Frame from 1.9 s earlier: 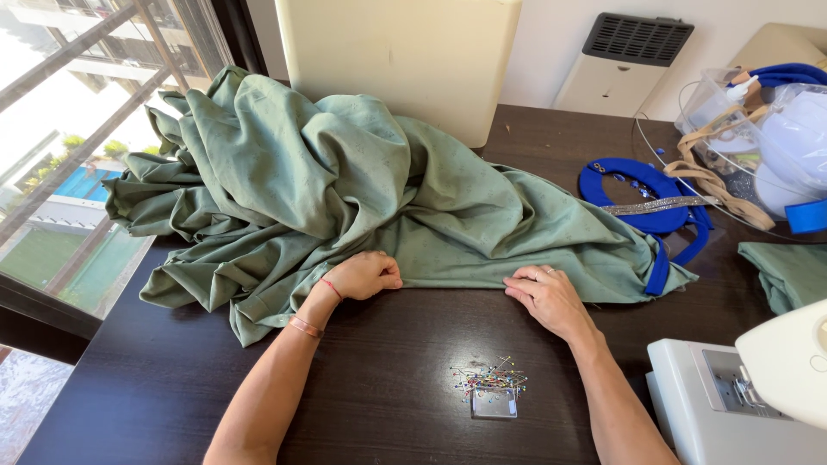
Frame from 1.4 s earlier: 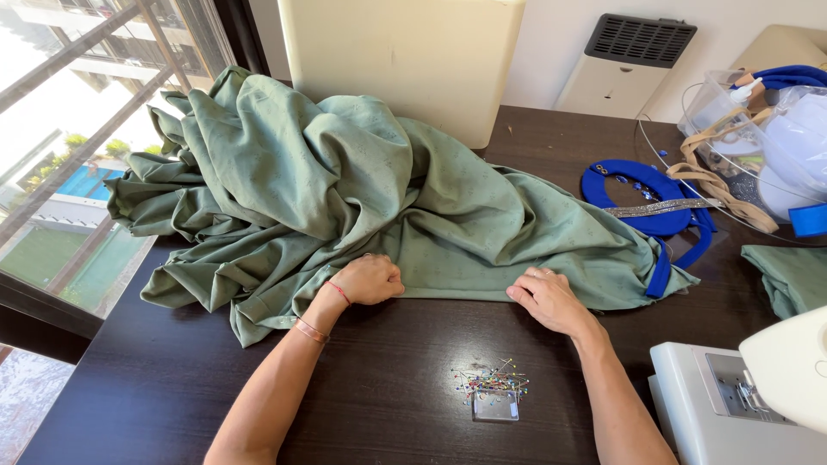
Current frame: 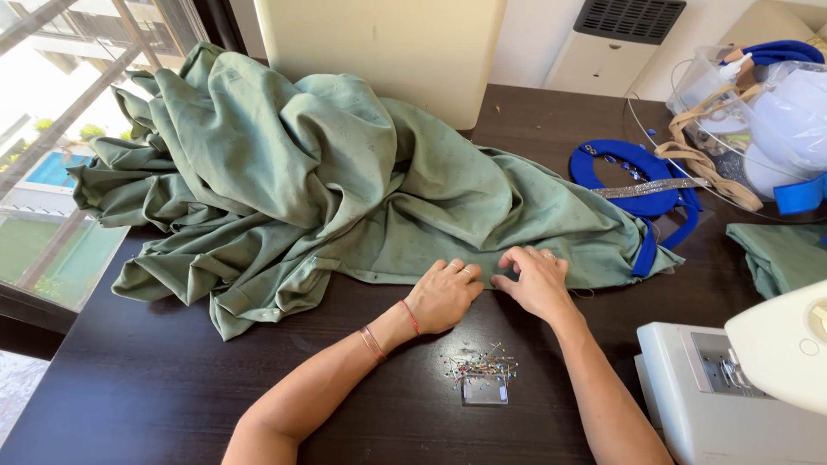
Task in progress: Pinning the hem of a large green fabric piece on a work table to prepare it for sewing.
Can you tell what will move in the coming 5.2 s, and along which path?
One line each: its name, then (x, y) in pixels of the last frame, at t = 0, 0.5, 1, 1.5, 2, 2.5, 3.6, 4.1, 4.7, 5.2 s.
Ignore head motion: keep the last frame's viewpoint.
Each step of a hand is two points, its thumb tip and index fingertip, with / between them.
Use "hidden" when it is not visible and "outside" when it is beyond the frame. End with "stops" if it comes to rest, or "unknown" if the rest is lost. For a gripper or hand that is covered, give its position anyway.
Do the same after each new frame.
blue fabric piece with straps: (634, 191) (634, 191) (634, 191) (634, 191) (634, 191) (634, 191) (634, 191) (634, 209) (631, 203) (655, 199)
silver rhinestone strip: (647, 187) (647, 187) (647, 187) (647, 187) (647, 187) (647, 187) (647, 187) (647, 187) (652, 207) (644, 200)
ball-head sewing pin: hidden (491, 349) (502, 317) (484, 279) (482, 283) (482, 282) hidden hidden hidden hidden
left hand: (467, 292)/(474, 291) (466, 296)/(473, 293) (465, 299)/(476, 290) (466, 296)/(473, 293) (465, 298)/(470, 291) (464, 301)/(474, 290) (428, 272)/(419, 269) (411, 261)/(408, 255) (406, 268)/(404, 274) (412, 271)/(410, 275)
right hand: (495, 282)/(504, 270) (494, 346)/(498, 346) (503, 319)/(512, 323) (487, 278)/(490, 277) (485, 280)/(488, 280) (485, 278)/(486, 280) (550, 283)/(552, 264) (599, 262)/(609, 255) (618, 230)/(623, 225) (628, 232)/(619, 212)

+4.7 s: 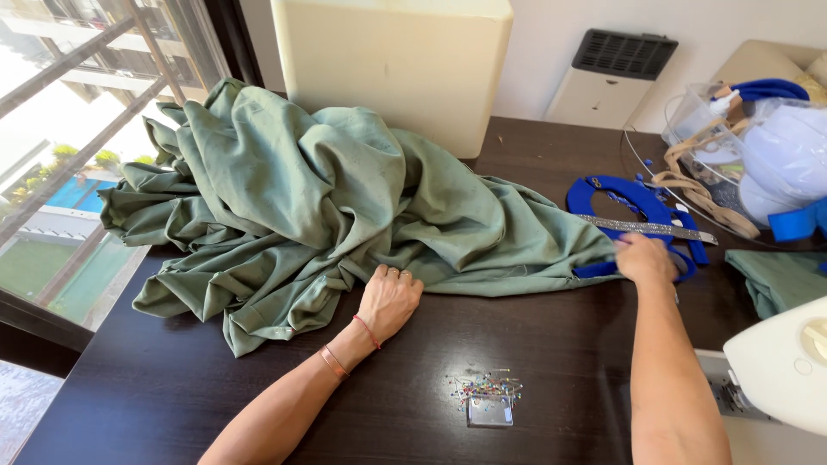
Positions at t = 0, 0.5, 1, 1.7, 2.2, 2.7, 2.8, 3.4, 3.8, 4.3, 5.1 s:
blue fabric piece with straps: (629, 226) (653, 223) (693, 230) stops
silver rhinestone strip: (649, 229) (642, 224) (662, 196) (659, 218) stops
left hand: (410, 288)/(408, 294) (417, 291)/(414, 295) (398, 289)/(398, 291) (427, 311)/(428, 302) (402, 291)/(389, 286) (401, 298)/(390, 292) (402, 297)/(391, 292) (402, 297)/(390, 291) (400, 298)/(388, 295) stops
right hand: (618, 253)/(623, 249) (628, 255)/(619, 236) (665, 260)/(692, 241) (542, 335)/(540, 307) (543, 306)/(542, 298) (480, 312)/(482, 290) (473, 306)/(473, 294) (518, 336)/(516, 325) (528, 319)/(523, 315) (517, 332)/(518, 315) (525, 327)/(524, 329)

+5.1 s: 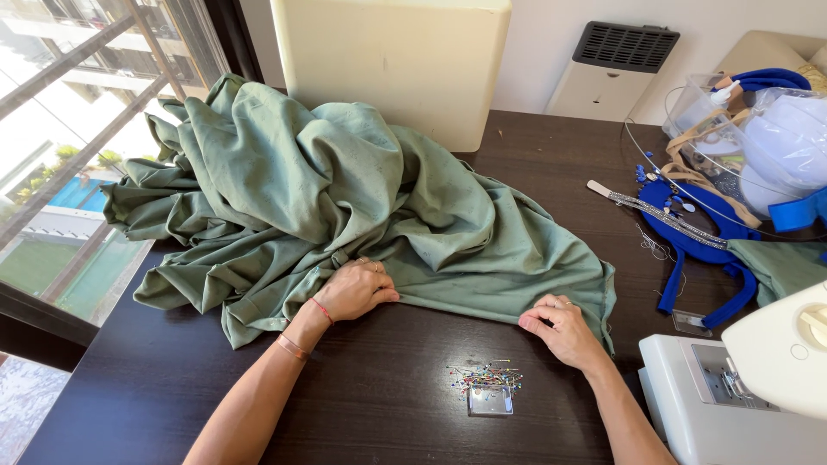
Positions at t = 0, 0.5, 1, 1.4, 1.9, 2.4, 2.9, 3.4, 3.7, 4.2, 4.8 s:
ball-head sewing pin: hidden hidden hidden hidden hidden (505, 362) (511, 311) (503, 310) (502, 310) stops
left hand: (399, 295)/(389, 293) (396, 293)/(389, 298) (411, 293)/(412, 282) (481, 321)/(484, 318) (477, 320)/(485, 314) (477, 321)/(487, 313) (480, 319)/(488, 312) (480, 318)/(482, 319) stops
right hand: (522, 320)/(521, 323) (514, 318)/(526, 323) (514, 313)/(527, 319) (511, 312)/(524, 317) (501, 361)/(502, 359) (507, 364)/(512, 362) (513, 314)/(516, 314) (508, 310)/(510, 309) (506, 312)/(509, 312) (503, 309)/(502, 308) (500, 311)/(498, 310)

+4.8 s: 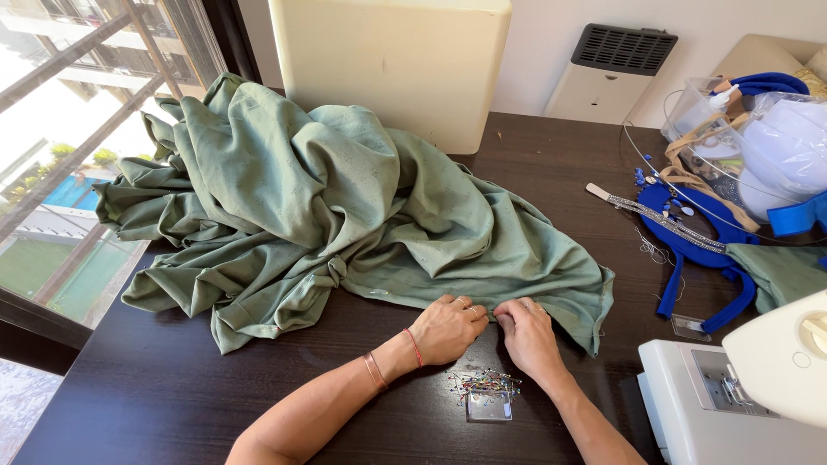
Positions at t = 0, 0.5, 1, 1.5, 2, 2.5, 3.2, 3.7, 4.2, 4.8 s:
large green fabric: (344, 218) (343, 218) (346, 217) (347, 219) (347, 217) (337, 220) (338, 220) (321, 215) stops
left hand: (477, 326)/(480, 325) (474, 327)/(482, 324) (474, 326)/(482, 325) (472, 328)/(483, 323) (472, 331)/(484, 323) (434, 314)/(452, 297) (484, 306)/(488, 310) (474, 293)/(468, 241) (447, 282)/(436, 241) (431, 287)/(430, 278)
right hand: (499, 317)/(497, 315) (498, 317)/(497, 307) (509, 316)/(505, 300) (504, 318)/(506, 300) (494, 317)/(498, 301) (549, 330)/(550, 296) (571, 327)/(590, 315) (535, 297)/(562, 272) (511, 296)/(510, 283) (517, 283)/(518, 273)

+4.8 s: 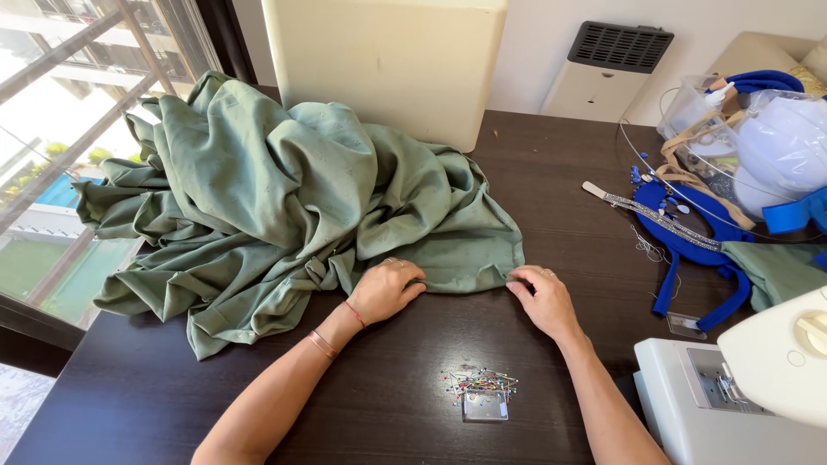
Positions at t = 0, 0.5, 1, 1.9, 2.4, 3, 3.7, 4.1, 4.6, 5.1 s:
left hand: (423, 287)/(422, 278) (425, 297)/(424, 289) (426, 297)/(423, 291) (429, 296)/(426, 290) (428, 296)/(426, 290) (427, 296)/(425, 291) (428, 297)/(420, 295) stops
right hand: (510, 282)/(511, 272) (524, 309)/(522, 300) (525, 298)/(525, 289) (490, 286)/(489, 285) (517, 290)/(517, 275) (521, 312)/(519, 304) (524, 314)/(532, 324) (519, 319)/(534, 314) (522, 326)/(521, 312) (527, 309)/(535, 315)

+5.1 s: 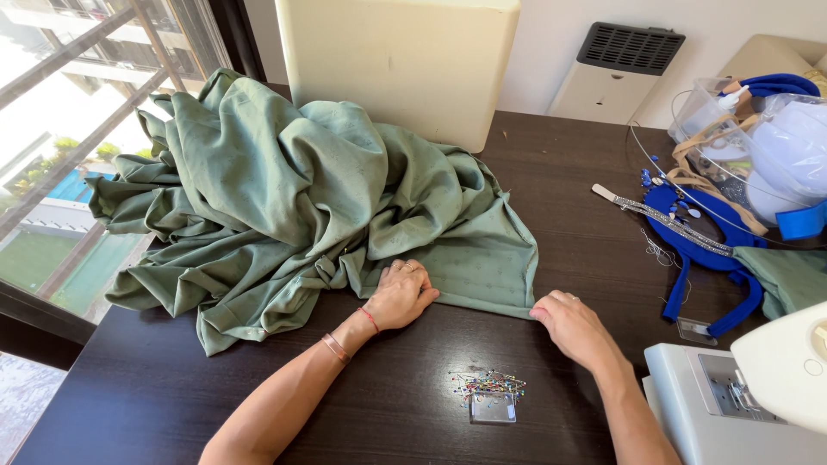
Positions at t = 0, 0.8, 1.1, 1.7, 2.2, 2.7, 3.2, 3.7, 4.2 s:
ball-head sewing pin: hidden hidden hidden hidden (515, 387) (527, 378) (522, 293) (512, 303) (511, 308)
left hand: (436, 295)/(423, 294) (425, 293)/(424, 279) (509, 323)/(520, 302) (511, 340)/(519, 308) (511, 339)/(520, 310) (511, 340)/(521, 310) (512, 340)/(521, 308) (516, 344)/(522, 318) (498, 347)/(495, 306)
right hand: (534, 312)/(542, 318) (533, 312)/(542, 310) (534, 311)/(540, 308) (522, 385)/(520, 368) (521, 389)/(530, 391) (533, 379)/(529, 380) (524, 302)/(526, 288) (517, 313)/(514, 300) (512, 314)/(514, 302)

